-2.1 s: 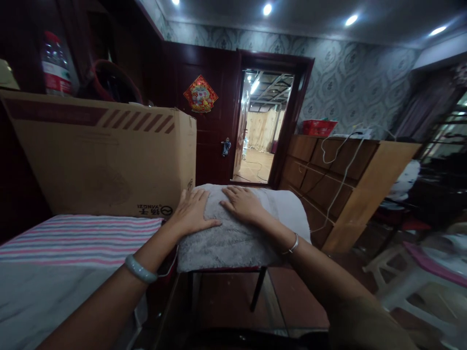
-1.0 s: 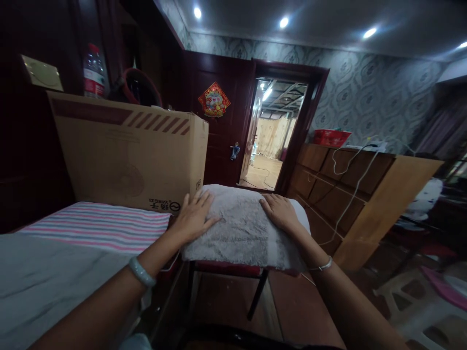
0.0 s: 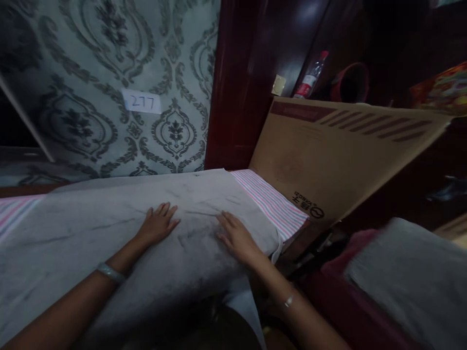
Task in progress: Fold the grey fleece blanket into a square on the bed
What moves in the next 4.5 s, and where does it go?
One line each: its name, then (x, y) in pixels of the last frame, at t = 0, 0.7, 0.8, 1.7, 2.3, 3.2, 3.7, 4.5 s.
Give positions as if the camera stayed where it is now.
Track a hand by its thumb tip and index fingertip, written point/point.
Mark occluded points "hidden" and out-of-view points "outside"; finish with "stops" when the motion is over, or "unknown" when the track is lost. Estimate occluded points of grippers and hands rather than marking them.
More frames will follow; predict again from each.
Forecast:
large grey fleece blanket: (150, 248) (150, 248) (150, 248) (162, 231) (165, 225) (176, 217) (168, 217) (168, 217)
left hand: (175, 220)/(174, 208) (176, 222)/(176, 210) (172, 219)/(172, 210) (166, 212)/(161, 206) (165, 211)/(160, 205) (165, 211)/(161, 205) (162, 212)/(158, 206) (133, 220)/(128, 210)
right hand: (218, 234)/(215, 217) (240, 208)/(240, 201) (244, 207)/(244, 200) (255, 199)/(256, 205) (264, 212)/(264, 211) (263, 224)/(263, 212) (227, 191)/(231, 185) (222, 187)/(225, 182)

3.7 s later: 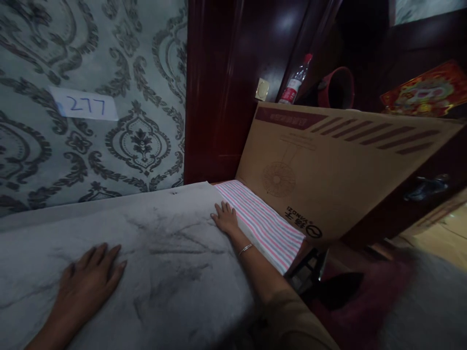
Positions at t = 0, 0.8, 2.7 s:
large grey fleece blanket: (128, 267) (128, 267) outside
left hand: (116, 260)/(114, 249) (65, 283)/(62, 263) unknown
right hand: (212, 214)/(217, 205) (207, 207)/(210, 200) (258, 247)/(263, 247)

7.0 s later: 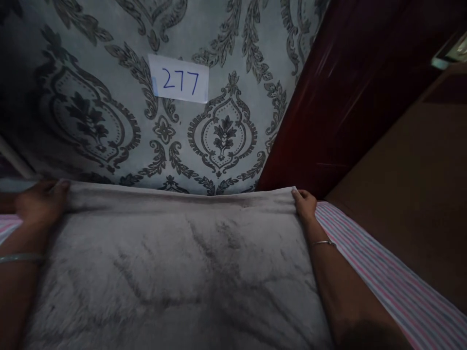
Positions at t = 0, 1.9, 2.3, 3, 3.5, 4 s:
large grey fleece blanket: (186, 272) (188, 275) (187, 285) stops
right hand: (295, 188)/(294, 193) (278, 191)/(276, 192) (216, 232)/(208, 214) (268, 227)/(264, 209) (284, 222)/(284, 208) (286, 224)/(285, 213)

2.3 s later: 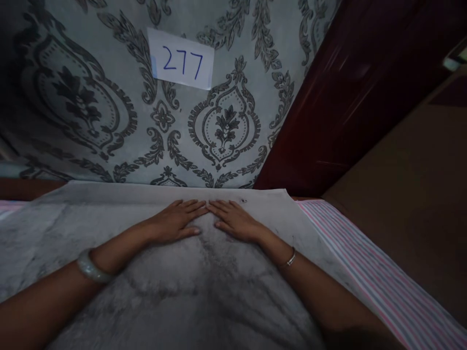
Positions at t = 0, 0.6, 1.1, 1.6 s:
left hand: (200, 232)/(209, 209) (198, 221)/(203, 204) (193, 211)/(196, 199) (15, 288)/(33, 250)
right hand: (213, 225)/(205, 207) (265, 222)/(262, 204) (281, 217)/(281, 204) (283, 220)/(282, 209)

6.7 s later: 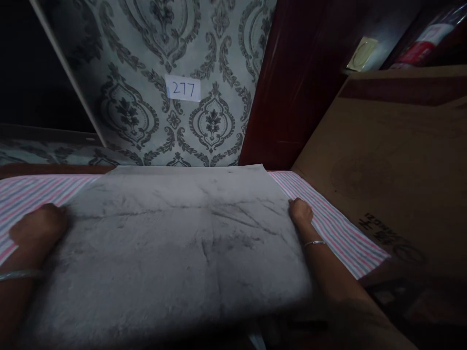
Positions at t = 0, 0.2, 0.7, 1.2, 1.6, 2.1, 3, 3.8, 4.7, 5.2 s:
large grey fleece blanket: (186, 241) (182, 240) (177, 259) (174, 256) stops
right hand: (291, 202)/(293, 205) (291, 201)/(294, 205) (291, 206)/(294, 203) (196, 240)/(190, 222) (225, 196)/(228, 186) (212, 201)/(211, 190) (226, 209)/(223, 198) (226, 210)/(224, 200) (225, 209)/(224, 199) (211, 214)/(207, 199)

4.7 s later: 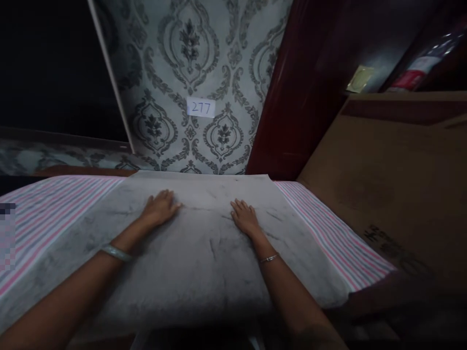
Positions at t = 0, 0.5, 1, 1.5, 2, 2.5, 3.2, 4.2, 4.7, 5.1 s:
right hand: (232, 213)/(231, 203) (220, 216)/(216, 203) (266, 199)/(268, 193) (244, 219)/(242, 207) (296, 217)/(298, 210) (209, 241)/(206, 223) (218, 228)/(212, 214) (255, 200)/(256, 193) (232, 194)/(231, 187) (261, 191)/(265, 186)

